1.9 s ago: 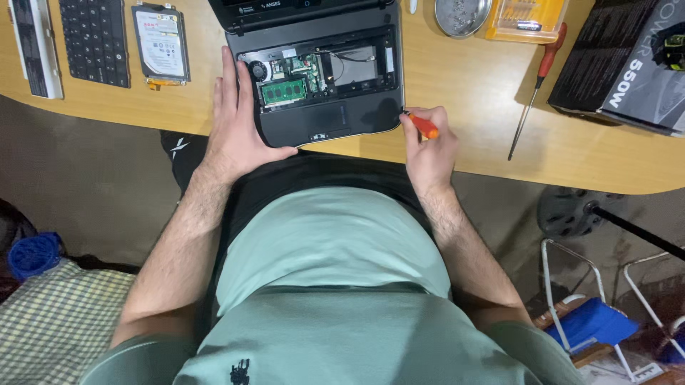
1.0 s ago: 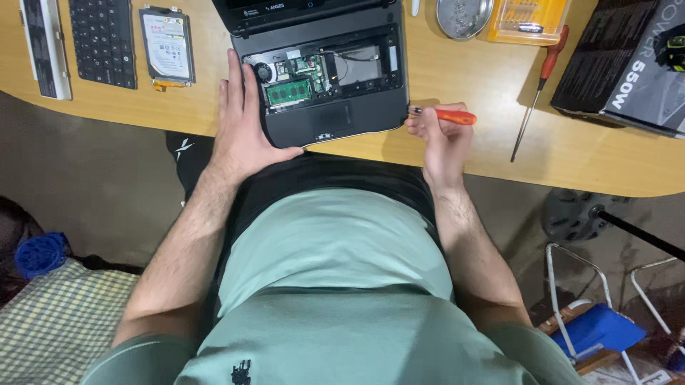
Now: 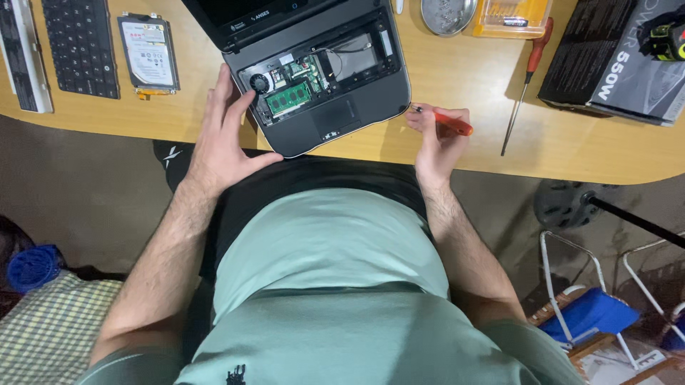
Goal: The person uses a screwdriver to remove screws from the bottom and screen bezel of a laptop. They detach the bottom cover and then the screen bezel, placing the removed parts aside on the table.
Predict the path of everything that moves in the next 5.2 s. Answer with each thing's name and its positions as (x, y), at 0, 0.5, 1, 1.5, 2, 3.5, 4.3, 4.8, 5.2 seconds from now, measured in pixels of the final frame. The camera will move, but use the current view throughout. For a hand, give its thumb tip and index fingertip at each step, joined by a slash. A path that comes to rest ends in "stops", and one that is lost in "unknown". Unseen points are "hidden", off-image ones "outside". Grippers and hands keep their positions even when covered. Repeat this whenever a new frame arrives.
small orange screwdriver: (445, 121) (441, 128) (423, 120) (442, 110) (446, 114) (444, 112) (420, 104) (431, 114) (430, 117)
right hand: (428, 110)/(435, 113) (423, 114)/(437, 125) (403, 110)/(420, 116) (417, 100)/(430, 110) (429, 104)/(419, 119) (426, 105)/(435, 105) (419, 100)/(426, 107) (420, 112)/(422, 112) (427, 116)/(425, 114)

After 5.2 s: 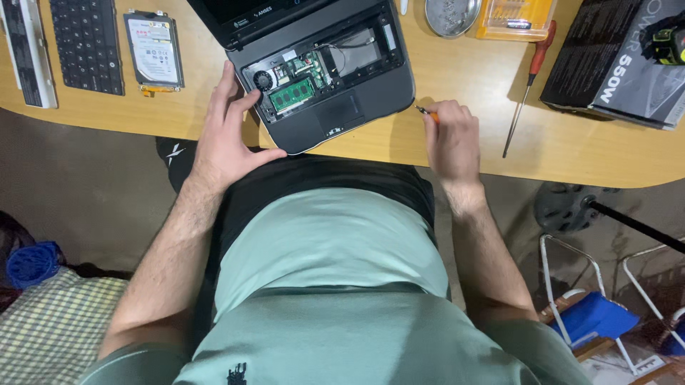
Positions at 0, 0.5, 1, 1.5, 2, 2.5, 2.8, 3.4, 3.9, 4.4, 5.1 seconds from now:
dark gray laptop: (312, 48) (303, 43) (257, 45) (265, 53) (261, 58) (261, 61) (262, 61) (259, 64) stops
small orange screwdriver: (432, 117) (416, 135) (417, 136) (413, 135) (405, 128) (402, 117) (408, 101) (431, 80) (434, 79) (434, 83) (419, 94)
laptop palm rest cover frame: (331, 84) (333, 83) (326, 75) (343, 70) (337, 60) (336, 61) stops
left hand: (287, 156)/(259, 94) (300, 159)/(276, 119) (310, 159)/(278, 148) (341, 156)/(308, 142) (347, 148)/(317, 135) (347, 147)/(315, 135) (348, 147)/(314, 136) (349, 148)/(310, 140) (349, 148)/(310, 138) (349, 149)/(310, 139) (339, 151)/(307, 142)
right hand: (429, 116)/(428, 114) (403, 132)/(401, 123) (402, 130)/(398, 123) (398, 131)/(394, 123) (391, 125)/(388, 117) (391, 116)/(388, 110) (395, 96)/(395, 86) (415, 88)/(437, 65) (418, 82)/(433, 68) (416, 88)/(435, 81) (399, 84)/(409, 87)

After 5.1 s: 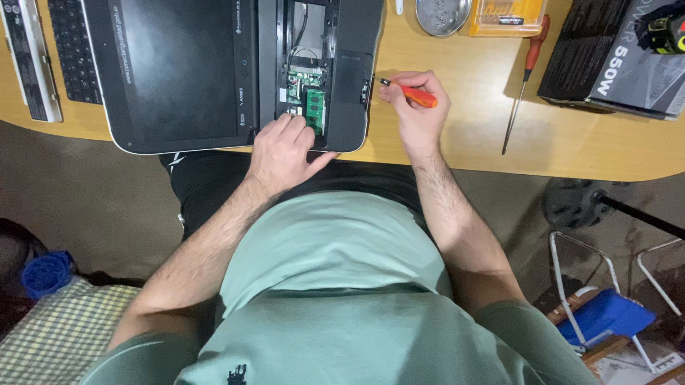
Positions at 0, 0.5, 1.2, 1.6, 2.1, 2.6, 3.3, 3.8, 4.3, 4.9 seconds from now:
small orange screwdriver: (412, 94) (409, 98) (401, 110) (395, 117) (390, 107) (406, 109) (413, 120) (401, 140) (391, 129) (414, 129)
right hand: (392, 85)/(401, 88) (389, 89)/(399, 90) (381, 95)/(391, 100) (377, 103)/(386, 108) (375, 100)/(381, 99) (385, 101)/(394, 104) (391, 114)/(400, 115) (378, 133)/(390, 133) (373, 127)/(381, 124) (391, 124)/(397, 121)

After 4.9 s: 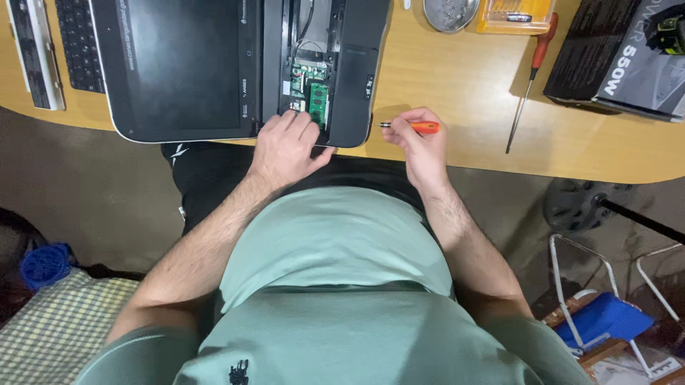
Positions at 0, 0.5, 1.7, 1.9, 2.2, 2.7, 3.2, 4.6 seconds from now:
dark gray laptop: (256, 68) (253, 65) (253, 70) (253, 71) (252, 68) (251, 63) (245, 47) (325, 45)
small orange screwdriver: (416, 126) (412, 142) (383, 161) (381, 166) (390, 174) (410, 135) (425, 130) (451, 78)
laptop palm rest cover frame: (331, 64) (327, 55) (326, 58) (326, 60) (326, 58) (323, 57) (314, 56) (326, 107)
left hand: (333, 146)/(308, 139) (344, 134)/(323, 128) (336, 135)/(322, 135) (336, 135)/(322, 133) (328, 138)/(319, 135) (276, 168)/(274, 159) (227, 138)/(232, 137) (233, 7)/outside
right hand: (394, 120)/(400, 118) (390, 139)/(402, 136) (368, 145)/(376, 151) (370, 146)/(378, 157) (374, 158)/(381, 162) (392, 122)/(396, 117) (422, 128)/(415, 118) (453, 96)/(440, 83)

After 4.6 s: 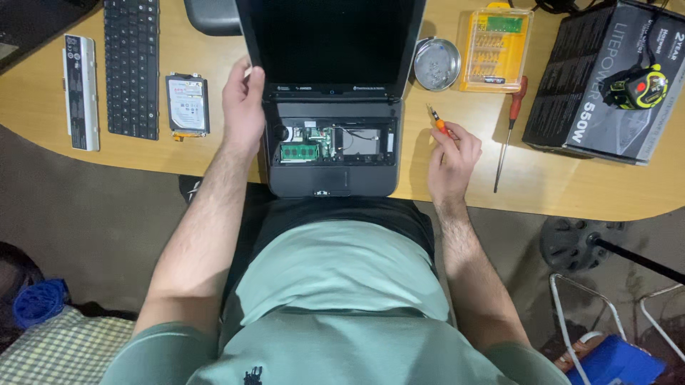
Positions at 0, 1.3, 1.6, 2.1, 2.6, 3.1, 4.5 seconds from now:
left hand: (258, 69)/(263, 54) (299, 199)/(287, 157) (295, 198)/(287, 151) stops
right hand: (444, 141)/(431, 130) (353, 199)/(348, 158) (353, 197)/(349, 159) (353, 196)/(349, 159) (361, 196)/(348, 159) stops

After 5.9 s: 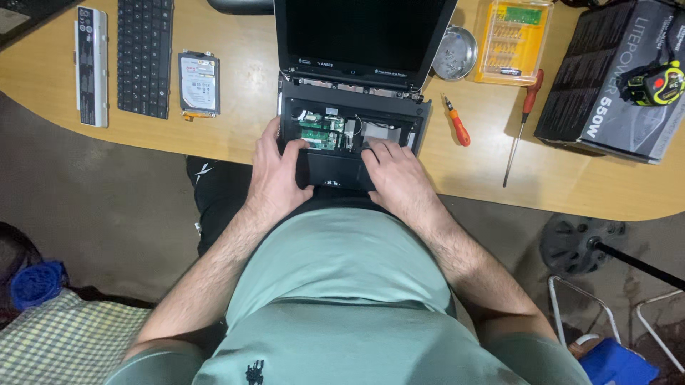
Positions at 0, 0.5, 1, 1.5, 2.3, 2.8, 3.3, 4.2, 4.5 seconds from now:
laptop palm rest cover frame: (349, 138) (363, 142) (376, 141) (376, 140) (407, 121) (402, 115) (412, 115) (471, 133) (444, 118)
left hand: (310, 188)/(306, 144) (320, 190)/(319, 146) (323, 190)/(325, 143) (326, 182)/(303, 127) (325, 175)/(315, 153) (317, 178)/(313, 154) (263, 202)/(327, 162) (354, 187)/(369, 173) (342, 181)/(351, 166)
right hand: (375, 193)/(364, 155) (386, 199)/(379, 159) (390, 204)/(389, 162) (390, 204)/(389, 161) (407, 198)/(421, 152) (401, 197)/(415, 150) (403, 199)/(434, 153) (385, 212)/(436, 134) (382, 195)/(402, 205)

